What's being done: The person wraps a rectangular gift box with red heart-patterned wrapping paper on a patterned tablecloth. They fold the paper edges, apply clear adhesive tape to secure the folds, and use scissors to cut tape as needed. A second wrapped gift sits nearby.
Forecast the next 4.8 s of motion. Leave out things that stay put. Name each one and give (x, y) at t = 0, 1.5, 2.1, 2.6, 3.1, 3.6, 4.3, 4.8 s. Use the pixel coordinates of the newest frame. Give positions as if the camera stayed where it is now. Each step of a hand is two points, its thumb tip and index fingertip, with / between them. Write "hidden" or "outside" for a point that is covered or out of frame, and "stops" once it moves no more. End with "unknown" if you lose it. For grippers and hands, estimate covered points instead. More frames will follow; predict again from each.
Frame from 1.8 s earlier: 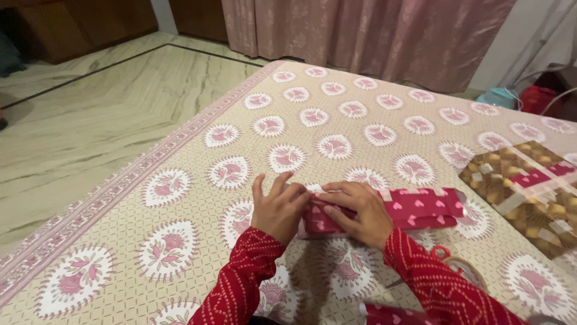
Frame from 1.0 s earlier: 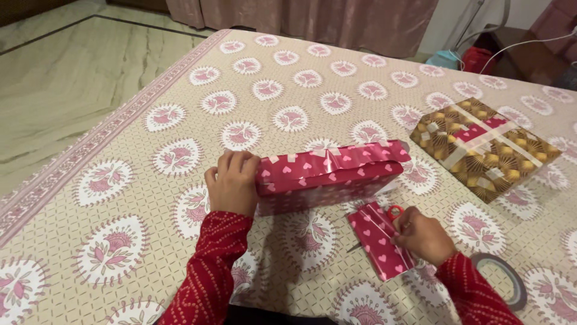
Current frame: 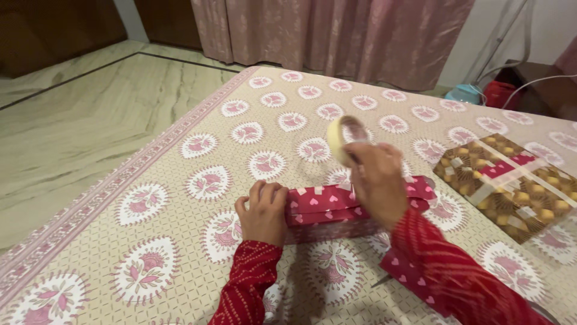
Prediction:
cream adhesive tape roll: (348, 140) (326, 155) (338, 147) (325, 147) (327, 146) (316, 155) (336, 157) (323, 155)
left hand: (278, 203)/(284, 191) (326, 169)/(306, 146) (329, 177)/(319, 151) (327, 167)/(323, 162) (330, 168)/(324, 160) (332, 169)/(324, 165) (331, 171)/(327, 156) (333, 168)/(331, 168)
right hand: (350, 163)/(350, 149) (340, 174)/(348, 159) (334, 164)/(330, 159) (339, 168)/(334, 156) (340, 172)/(335, 162) (346, 173)/(339, 163) (352, 164)/(344, 152) (344, 162)/(344, 153)

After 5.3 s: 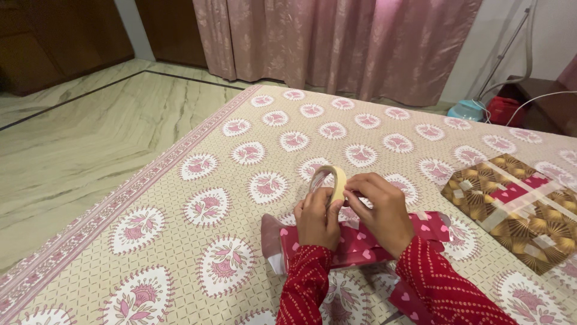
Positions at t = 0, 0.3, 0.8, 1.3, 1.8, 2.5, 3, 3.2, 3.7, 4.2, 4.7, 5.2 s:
cream adhesive tape roll: (327, 185) (328, 186) (326, 184) (327, 185) (328, 185) (326, 185) (327, 184) (328, 183) (327, 189) (333, 191) (335, 196) (339, 200)
red-handled scissors: (392, 318) (392, 318) (392, 318) (392, 318) (392, 318) (392, 318) (392, 318) (392, 318) (392, 318) (392, 318) (392, 318) (446, 298)
left hand: (339, 199)/(334, 193) (338, 201)/(334, 195) (335, 200)/(334, 195) (336, 199)/(334, 192) (334, 202)/(337, 198) (333, 200)/(332, 195) (333, 202)/(333, 195) (331, 203)/(330, 192) (333, 197)/(334, 189) (332, 197)/(334, 197) (337, 200)/(337, 197) (340, 205)/(342, 203)
right hand: (347, 194)/(349, 186) (347, 193)/(354, 187) (352, 189)/(351, 185) (348, 190)/(350, 184) (352, 183)/(353, 183) (342, 188)/(343, 178) (349, 181)/(351, 181) (350, 184)/(351, 182) (340, 190)/(341, 184) (349, 203)/(341, 181) (458, 262)/(450, 259) (446, 298)/(431, 286)

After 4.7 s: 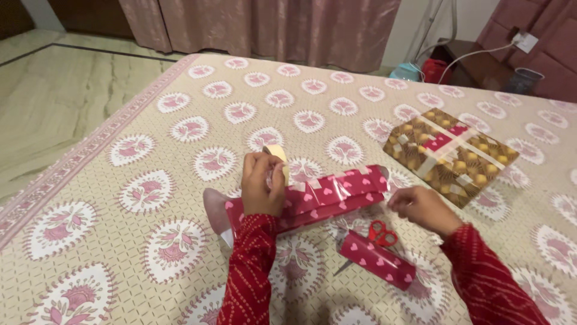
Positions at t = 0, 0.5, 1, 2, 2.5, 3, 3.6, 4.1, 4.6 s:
red-handled scissors: (376, 237) (379, 239) (416, 233) (343, 150) (328, 145) (325, 144) (319, 145) (320, 147) (346, 175)
left hand: (278, 166)/(278, 163) (281, 170)/(284, 168) (278, 167)/(280, 165) (266, 157)/(268, 154) (265, 159)/(269, 156) (265, 160)/(271, 158) (264, 160)/(270, 155) (262, 158)/(269, 150) (254, 157)/(257, 149)
right hand: (396, 208)/(389, 207) (387, 242)/(375, 234) (426, 240)/(428, 239) (378, 164)/(371, 140) (360, 152)/(353, 128) (354, 149)/(352, 127) (349, 145)/(350, 129) (348, 147)/(350, 131) (370, 184)/(360, 174)

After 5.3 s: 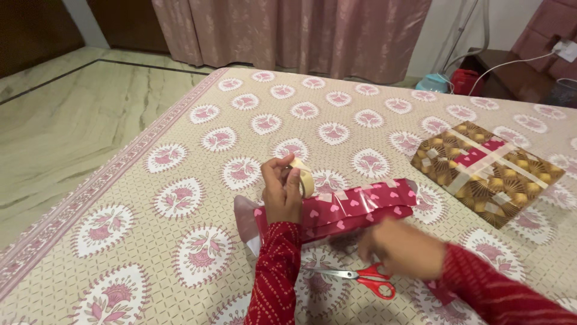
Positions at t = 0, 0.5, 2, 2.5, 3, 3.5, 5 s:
cream adhesive tape roll: (301, 178) (301, 179) hidden (437, 240) stops
left hand: (293, 167)/(288, 160) (301, 172)/(287, 162) (292, 177)/(283, 157) (288, 176)/(283, 159) (297, 231)/(281, 194) (281, 230)/(276, 212) (277, 220)/(266, 203)
right hand: (379, 252)/(365, 256) (319, 173)/(318, 171) (445, 210)/(448, 217) (343, 186)/(338, 184) (317, 189)/(320, 186) (319, 189)/(323, 185) (271, 183)/(271, 182)

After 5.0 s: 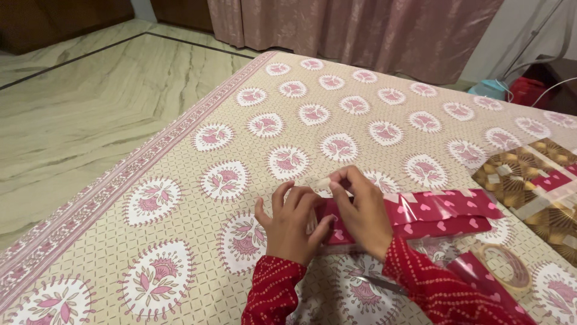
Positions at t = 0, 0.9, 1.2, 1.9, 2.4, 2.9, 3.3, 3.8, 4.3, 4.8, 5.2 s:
left hand: (331, 221)/(321, 201) (322, 211)/(315, 207) (322, 214)/(317, 206) (318, 211)/(311, 206) (317, 209)/(307, 207) (316, 209)/(306, 208) (316, 209)/(306, 208) (317, 210)/(307, 208) (316, 209)/(305, 206) (314, 211)/(306, 206) (304, 202)/(301, 205)
right hand: (332, 181)/(331, 180) (336, 191)/(336, 189) (332, 193)/(334, 191) (328, 199)/(330, 195) (326, 202)/(329, 195) (322, 208)/(324, 197) (319, 211)/(324, 203) (321, 209)/(321, 200) (320, 212)/(317, 200) (326, 213)/(317, 201) (329, 215)/(317, 204)

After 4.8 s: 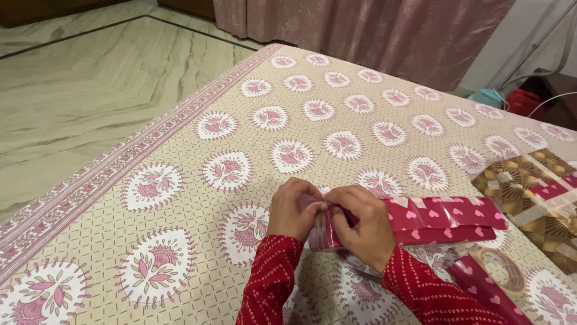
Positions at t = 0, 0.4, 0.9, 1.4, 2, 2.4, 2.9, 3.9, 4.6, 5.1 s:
left hand: (325, 206)/(317, 201) (315, 197)/(312, 200) (321, 202)/(315, 200) (327, 204)/(325, 200) (328, 206)/(321, 204) (326, 207)/(321, 203) (325, 206)/(321, 200) (373, 228)/(369, 197) (388, 251)/(373, 207) (407, 247)/(416, 208)
right hand: (339, 209)/(330, 197) (342, 211)/(331, 199) (350, 208)/(333, 203) (361, 205)/(348, 207) (333, 202)/(338, 176) (335, 208)/(335, 176) (376, 233)/(376, 198) (380, 235)/(381, 202) (414, 245)/(424, 206) (416, 242)/(425, 204)

